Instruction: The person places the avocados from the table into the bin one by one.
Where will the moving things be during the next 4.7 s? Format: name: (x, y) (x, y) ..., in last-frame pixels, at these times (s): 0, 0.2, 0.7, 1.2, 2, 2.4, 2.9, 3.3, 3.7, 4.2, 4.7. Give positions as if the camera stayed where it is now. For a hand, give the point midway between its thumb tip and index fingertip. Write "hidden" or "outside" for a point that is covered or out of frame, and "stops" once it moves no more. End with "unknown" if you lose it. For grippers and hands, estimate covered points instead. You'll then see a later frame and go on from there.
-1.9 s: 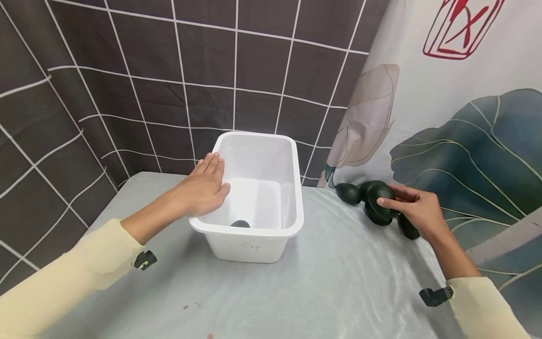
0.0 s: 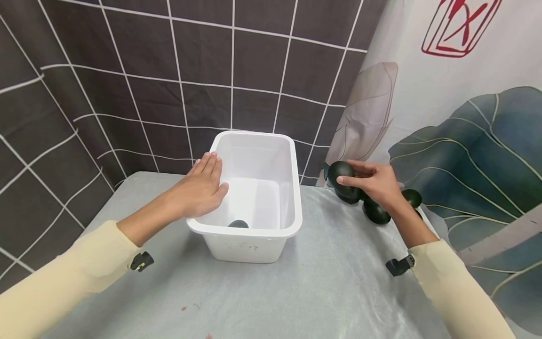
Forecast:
dark green avocado: (342, 178) (339, 176) (330, 170) (324, 166) (317, 159) (314, 157) (308, 154) (303, 151) (296, 151) (287, 148) (281, 149)
right hand: (347, 171) (344, 168) (335, 163) (328, 158) (320, 151) (318, 150) (312, 146) (306, 144) (300, 143) (290, 140) (283, 141)

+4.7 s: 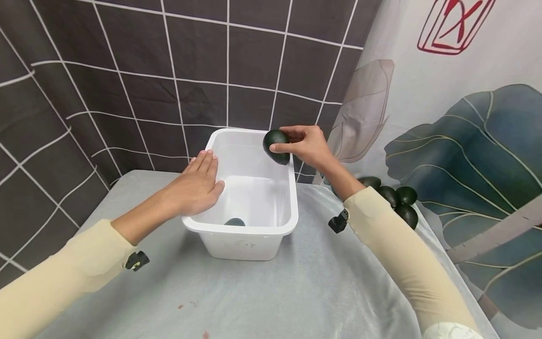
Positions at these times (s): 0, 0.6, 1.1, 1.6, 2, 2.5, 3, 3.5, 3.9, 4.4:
dark green avocado: (277, 147) (237, 180) stops
right hand: (279, 139) (274, 143) (280, 141) (290, 141) (295, 145) (305, 149) (315, 153) (325, 159) (331, 163) (338, 167)

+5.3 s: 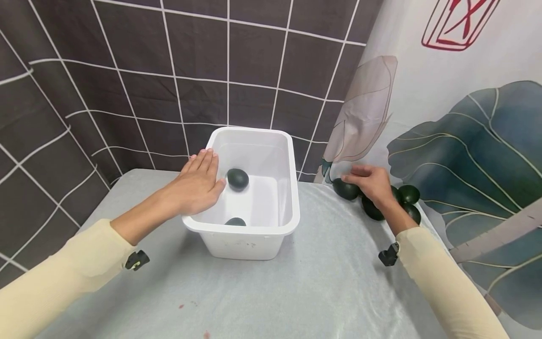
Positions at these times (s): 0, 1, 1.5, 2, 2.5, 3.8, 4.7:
dark green avocado: (346, 188) (346, 188) (347, 187) (346, 187) (344, 179) (337, 163) (329, 152)
right hand: (351, 172) (354, 183) (351, 188) (352, 186) (352, 179) (345, 163) (336, 152)

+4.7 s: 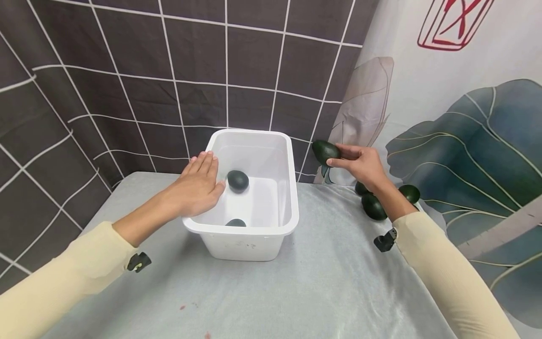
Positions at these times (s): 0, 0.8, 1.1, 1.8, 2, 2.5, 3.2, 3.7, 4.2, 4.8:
dark green avocado: (327, 153) (316, 143) (310, 139) (299, 132) (297, 131) (286, 131) (278, 139) (267, 193) stops
right hand: (335, 153) (325, 142) (320, 139) (309, 132) (307, 131) (296, 131) (286, 137) (289, 138) (295, 139) (303, 142)

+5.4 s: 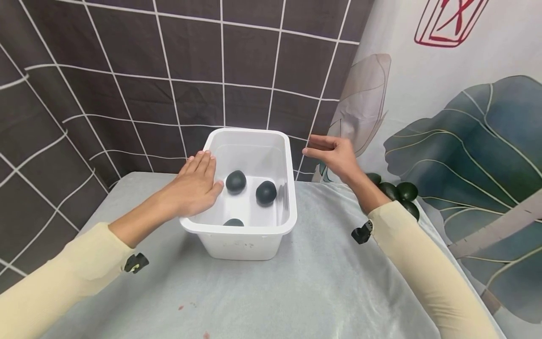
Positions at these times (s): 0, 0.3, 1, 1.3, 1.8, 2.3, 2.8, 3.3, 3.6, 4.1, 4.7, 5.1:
right hand: (310, 144) (315, 146) (324, 151) (327, 153) (334, 158) (339, 162) (345, 167) (352, 171) (358, 174) (365, 178) (380, 181) (391, 183)

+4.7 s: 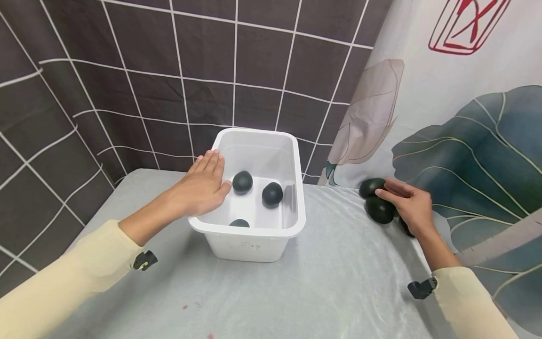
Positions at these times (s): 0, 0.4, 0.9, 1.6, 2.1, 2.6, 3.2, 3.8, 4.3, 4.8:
dark green avocado: (406, 227) (406, 227) (406, 227) (406, 227) (422, 226) (431, 228) (431, 227) (433, 224) (434, 217) (434, 210)
right hand: (388, 186) (399, 188) (414, 195) (430, 204) (437, 212) (441, 220) (441, 224) (443, 222) (443, 215) (443, 206)

